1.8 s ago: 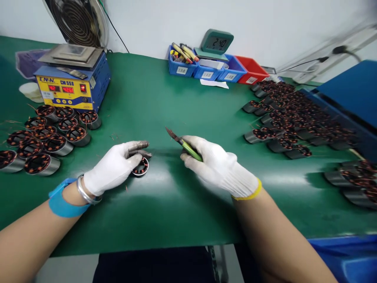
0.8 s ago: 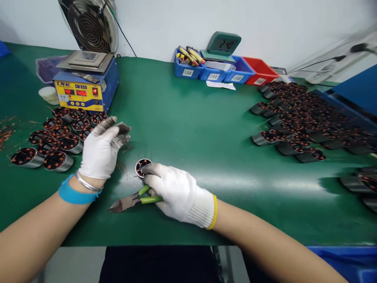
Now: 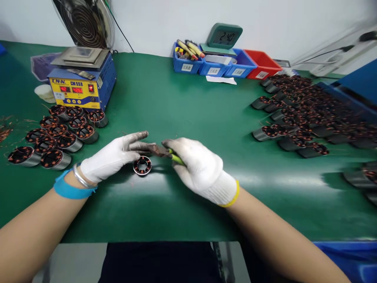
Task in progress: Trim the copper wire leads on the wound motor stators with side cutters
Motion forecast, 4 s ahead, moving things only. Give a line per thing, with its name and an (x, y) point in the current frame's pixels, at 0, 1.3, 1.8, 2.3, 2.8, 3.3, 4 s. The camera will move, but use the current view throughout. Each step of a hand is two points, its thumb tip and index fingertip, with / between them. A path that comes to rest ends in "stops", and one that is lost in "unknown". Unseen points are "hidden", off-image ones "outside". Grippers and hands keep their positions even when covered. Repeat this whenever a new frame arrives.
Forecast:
green-handled side cutters: (168, 153) (162, 151) (160, 142) (161, 138) (178, 152) (189, 149) (205, 145)
copper-wound motor stator: (142, 166) (141, 167) (140, 168) (140, 167) (172, 145) (202, 139) (254, 129)
copper-wound motor stator: (98, 119) (98, 119) (98, 119) (98, 119) (100, 116) (101, 119) (143, 152)
left hand: (147, 156)/(148, 134) (146, 158)/(152, 137) (144, 158)/(154, 136) (139, 150)/(144, 126) (109, 124)/(99, 103) (105, 126)/(94, 116) (147, 154)/(142, 140)
right hand: (176, 163)/(163, 145) (173, 152)/(180, 152) (175, 135)/(172, 135) (171, 143)/(174, 136) (178, 151)/(178, 141) unknown

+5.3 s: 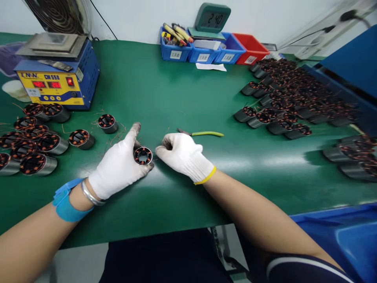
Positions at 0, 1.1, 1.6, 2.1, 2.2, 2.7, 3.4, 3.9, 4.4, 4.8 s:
copper-wound motor stator: (143, 156) (144, 158) (148, 159) (144, 153) (144, 154) (147, 162) (145, 162) (143, 161) (137, 152) (135, 152)
left hand: (149, 160)/(137, 122) (147, 156)/(152, 155) (148, 159)/(149, 156) (135, 144)/(136, 137) (143, 153)/(143, 149) (136, 156)/(132, 167) (143, 145)/(147, 169) (149, 167)/(150, 147) (147, 157)/(143, 139) (143, 158)/(136, 148)
right hand: (158, 147)/(164, 152) (162, 153)/(163, 158) (147, 159)/(157, 162) (156, 155)/(156, 157) (158, 156)/(157, 157) (162, 159)/(163, 159) (161, 158)/(162, 160) (157, 158)/(159, 160) (159, 145)/(156, 135) (180, 140)/(175, 139)

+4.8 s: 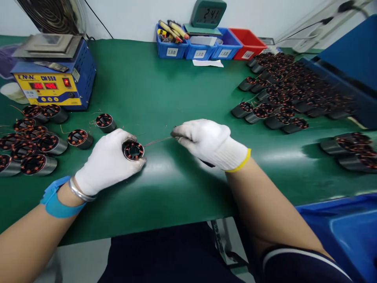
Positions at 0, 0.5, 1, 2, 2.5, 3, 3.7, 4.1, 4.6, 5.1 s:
green-handled side cutters: (193, 135) (191, 140) (169, 133) (165, 156) (161, 155) (156, 140) (168, 139) stops
copper-wound motor stator: (133, 150) (134, 150) (132, 154) (133, 155) (132, 154) (142, 160) (151, 152) (149, 151) (150, 148) (150, 147)
left hand: (141, 156)/(134, 146) (141, 153)/(142, 151) (140, 143)/(139, 149) (141, 144)/(145, 144) (142, 145)/(144, 148) (139, 160)/(143, 150) (138, 175)/(125, 180) (126, 134)/(123, 144) (91, 116)/(98, 132) (106, 121)/(106, 138)
right hand: (177, 137)/(173, 136) (199, 156)/(202, 133) (180, 138)/(175, 124) (166, 173)/(167, 166) (166, 167)/(174, 165) (143, 153)/(151, 147) (148, 157)/(160, 144) (149, 154)/(159, 142) (150, 152)/(160, 141) (149, 147)/(159, 139)

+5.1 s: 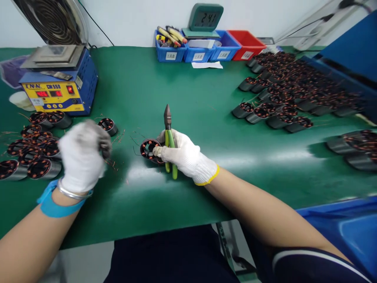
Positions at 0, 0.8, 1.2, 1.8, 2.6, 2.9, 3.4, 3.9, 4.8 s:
green-handled side cutters: (170, 141) (163, 150) (142, 181) (139, 180) (163, 145) (163, 144) (161, 144) (157, 139) (158, 134)
copper-wound motor stator: (151, 150) (142, 162) (134, 163) stops
left hand: (108, 126)/(109, 142) (147, 157)/(144, 159) (146, 149)/(145, 151) (136, 148)/(133, 152) (139, 148)/(138, 128) (138, 150)/(138, 128) (136, 152)/(139, 129) (134, 153)/(140, 127) (133, 147)/(135, 124)
right hand: (150, 150)/(160, 142) (158, 161)/(158, 150) (148, 182)/(136, 173) (146, 182)/(134, 171) (171, 152)/(162, 138) (173, 151)/(165, 133) (171, 148)/(165, 139) (165, 142)/(159, 129) (165, 140)/(160, 126)

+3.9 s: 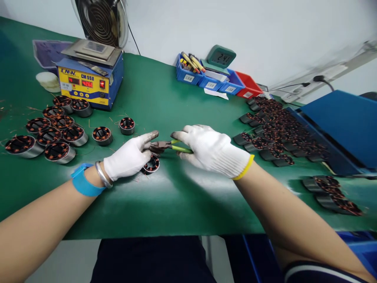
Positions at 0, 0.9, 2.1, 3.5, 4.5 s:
green-handled side cutters: (173, 146) (175, 142) (200, 152) (219, 158) (219, 158)
copper-wound motor stator: (127, 126) (127, 126) (129, 125) (114, 114) (138, 136)
left hand: (153, 155)/(158, 132) (153, 150)/(154, 129) (140, 131)/(137, 119) (124, 118)/(119, 109) (153, 139)/(143, 138)
right hand: (180, 151)/(174, 138) (181, 149)/(177, 135) (193, 161)/(200, 151) (129, 140)/(134, 117) (154, 148)/(152, 132)

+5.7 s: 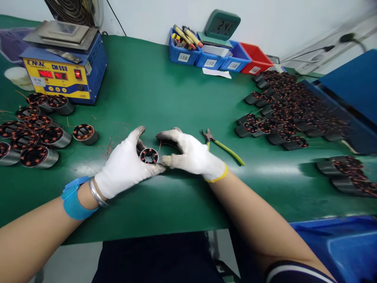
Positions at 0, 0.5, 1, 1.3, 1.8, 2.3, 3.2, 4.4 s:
left hand: (163, 164)/(143, 128) (152, 164)/(148, 121) (156, 169)/(142, 117) (154, 166)/(148, 121) (146, 163)/(150, 129) (155, 159)/(155, 157) (154, 162)/(155, 156) (151, 165)/(154, 138)
right hand: (158, 155)/(157, 143) (153, 142)/(154, 147) (147, 151)/(153, 149) (162, 155)/(165, 159) (155, 161)/(152, 152) (166, 157)/(165, 156) (158, 157)/(162, 166) (156, 158)/(156, 160)

